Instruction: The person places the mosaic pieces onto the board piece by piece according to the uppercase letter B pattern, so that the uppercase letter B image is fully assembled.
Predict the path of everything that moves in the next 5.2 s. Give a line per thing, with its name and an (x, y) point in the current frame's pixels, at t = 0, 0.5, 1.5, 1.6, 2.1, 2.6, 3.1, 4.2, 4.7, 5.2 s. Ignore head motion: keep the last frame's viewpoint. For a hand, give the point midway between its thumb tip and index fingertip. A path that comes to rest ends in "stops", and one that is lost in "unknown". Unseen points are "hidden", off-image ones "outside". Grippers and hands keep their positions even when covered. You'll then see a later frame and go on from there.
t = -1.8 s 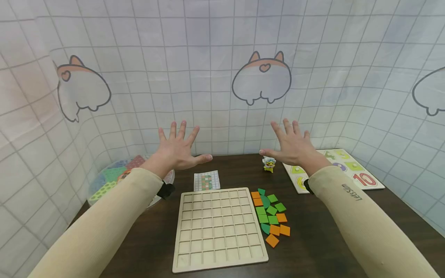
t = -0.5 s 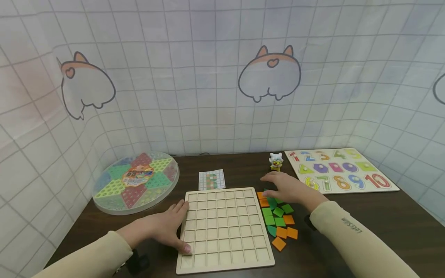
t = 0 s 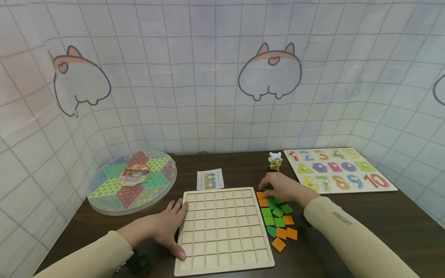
orange square tile: (261, 195) (261, 193) (239, 193) (231, 196) (211, 201) (211, 203) stops
right hand: (258, 191) (257, 192) (238, 193) (231, 195) (211, 201) (211, 202) (210, 203) (266, 186) (274, 195) (276, 196)

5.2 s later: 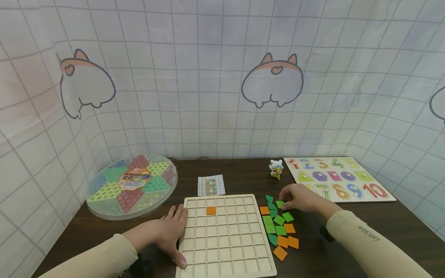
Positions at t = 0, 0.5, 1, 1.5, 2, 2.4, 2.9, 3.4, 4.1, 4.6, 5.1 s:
light green square tile: (280, 204) (274, 200) (232, 206) (221, 209) stops
right hand: (277, 203) (271, 199) (233, 204) (221, 208) (220, 208) (221, 208) (230, 201) (262, 195) (266, 203) stops

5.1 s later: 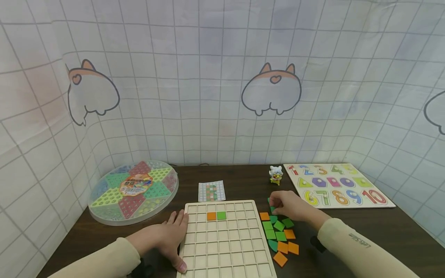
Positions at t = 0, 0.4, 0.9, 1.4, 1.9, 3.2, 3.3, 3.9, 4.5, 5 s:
dark green quarter-circle tile: (273, 208) (264, 204) (235, 210) (231, 215) stops
right hand: (269, 208) (261, 202) (234, 206) (229, 211) (229, 212) (262, 206) (261, 208) (261, 212) (278, 213) (287, 219)

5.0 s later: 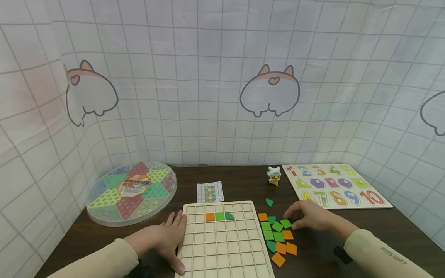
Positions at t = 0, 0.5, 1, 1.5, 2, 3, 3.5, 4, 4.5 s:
orange square tile: (263, 217) (263, 217) (262, 217) (261, 212) (256, 206) (230, 225) stops
right hand: (285, 220) (278, 215) (260, 213) (259, 212) (254, 206) (229, 224) (230, 223) (233, 220) (259, 195)

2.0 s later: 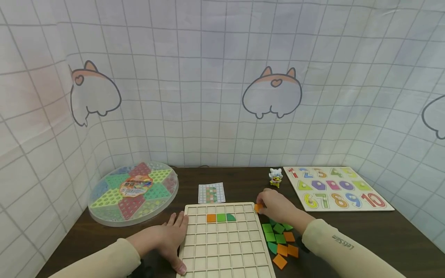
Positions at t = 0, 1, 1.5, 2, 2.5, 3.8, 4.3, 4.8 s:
orange square tile: (258, 208) (232, 227) stops
dark green quarter-circle tile: (271, 204) (271, 204) (271, 204) (271, 204) (271, 204) (266, 206) (253, 217) (252, 216)
right hand: (255, 207) (230, 225) (231, 225) (235, 221) (261, 197) (264, 205) (249, 214) (247, 213)

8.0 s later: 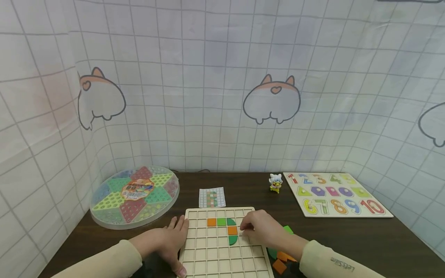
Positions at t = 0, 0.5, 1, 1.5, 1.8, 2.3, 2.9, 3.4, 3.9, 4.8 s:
light green square tile: (287, 229) (287, 229) (287, 229) (288, 226) (274, 221) (244, 228) (225, 237) (223, 240) stops
right hand: (241, 228) (267, 213) (283, 226) (285, 223) (272, 219) (245, 227) (226, 236) (224, 239) stops

